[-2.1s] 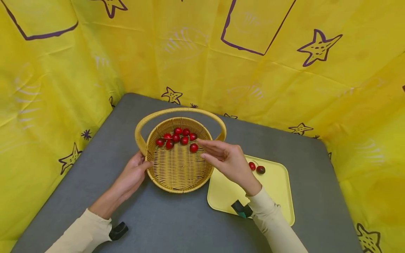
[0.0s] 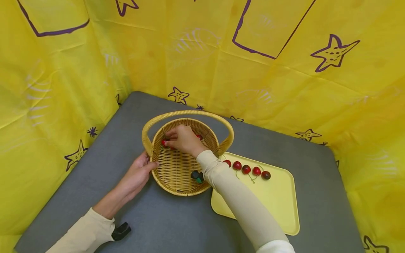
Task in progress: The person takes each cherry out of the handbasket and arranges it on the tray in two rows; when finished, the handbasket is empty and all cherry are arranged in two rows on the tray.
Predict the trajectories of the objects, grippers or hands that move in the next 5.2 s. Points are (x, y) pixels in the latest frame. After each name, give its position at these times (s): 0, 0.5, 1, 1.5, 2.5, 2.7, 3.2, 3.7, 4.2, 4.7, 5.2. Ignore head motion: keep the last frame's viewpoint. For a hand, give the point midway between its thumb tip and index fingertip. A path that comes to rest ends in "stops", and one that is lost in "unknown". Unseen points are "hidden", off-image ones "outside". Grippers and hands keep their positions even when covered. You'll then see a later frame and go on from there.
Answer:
red cherry: (164, 142) (164, 143) (164, 141) (177, 156) (284, 174) (282, 176) (278, 178) stops
right hand: (162, 140) (160, 143) (161, 141) (178, 156) (287, 177) (285, 178) (280, 179) (280, 179) (283, 174) (274, 159) (255, 153)

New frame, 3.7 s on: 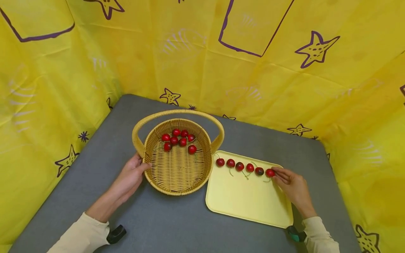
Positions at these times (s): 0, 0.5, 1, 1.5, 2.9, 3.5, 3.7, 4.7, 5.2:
red cherry: (168, 146) (168, 146) (168, 146) (168, 146) (168, 146) (168, 146) (166, 148) (165, 150) (191, 162)
right hand: (272, 174) (275, 169) (264, 155) (244, 149) (167, 146) (164, 147) (166, 148) (163, 152) (190, 164)

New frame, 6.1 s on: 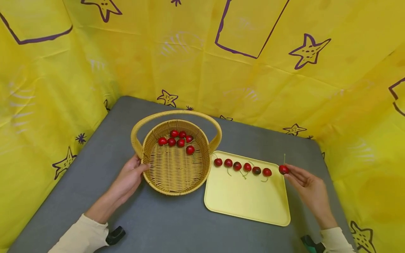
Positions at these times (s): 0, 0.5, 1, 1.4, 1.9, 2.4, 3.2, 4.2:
red cherry: (283, 169) (278, 174) stops
right hand: (285, 172) (279, 175) (277, 176) (275, 176) (276, 170) (236, 158) (157, 125) (158, 139)

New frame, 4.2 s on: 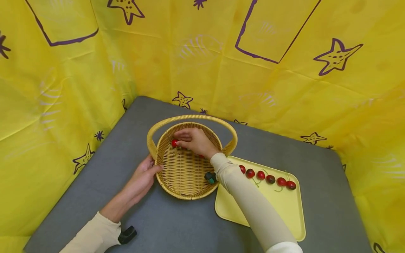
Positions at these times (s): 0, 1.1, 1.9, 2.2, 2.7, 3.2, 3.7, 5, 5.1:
red cherry: (175, 143) (174, 144) (167, 170) (167, 170) (166, 171) (168, 161) (203, 169) (229, 187) (229, 187)
right hand: (172, 140) (170, 143) (167, 149) (165, 164) (162, 172) (164, 162) (202, 171) (227, 190) (227, 190)

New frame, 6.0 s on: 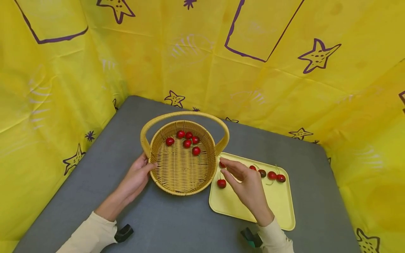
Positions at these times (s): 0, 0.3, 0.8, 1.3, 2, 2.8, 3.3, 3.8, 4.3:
red cherry: (170, 141) (170, 141) (170, 141) (170, 141) (169, 142) (170, 143) (229, 158) (240, 176) (235, 182)
right hand: (219, 168) (196, 150) (166, 123) (166, 134) (166, 141) (168, 143) (226, 160) (238, 179) (232, 183)

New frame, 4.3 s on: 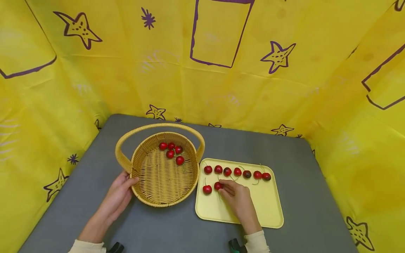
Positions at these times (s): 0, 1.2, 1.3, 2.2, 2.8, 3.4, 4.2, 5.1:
red cherry: (180, 160) (180, 160) (180, 160) (179, 160) (174, 166) (168, 164) (228, 170) (230, 187)
right hand: (216, 188) (170, 156) (167, 154) (172, 155) (167, 167) (162, 164) (224, 172) (226, 187)

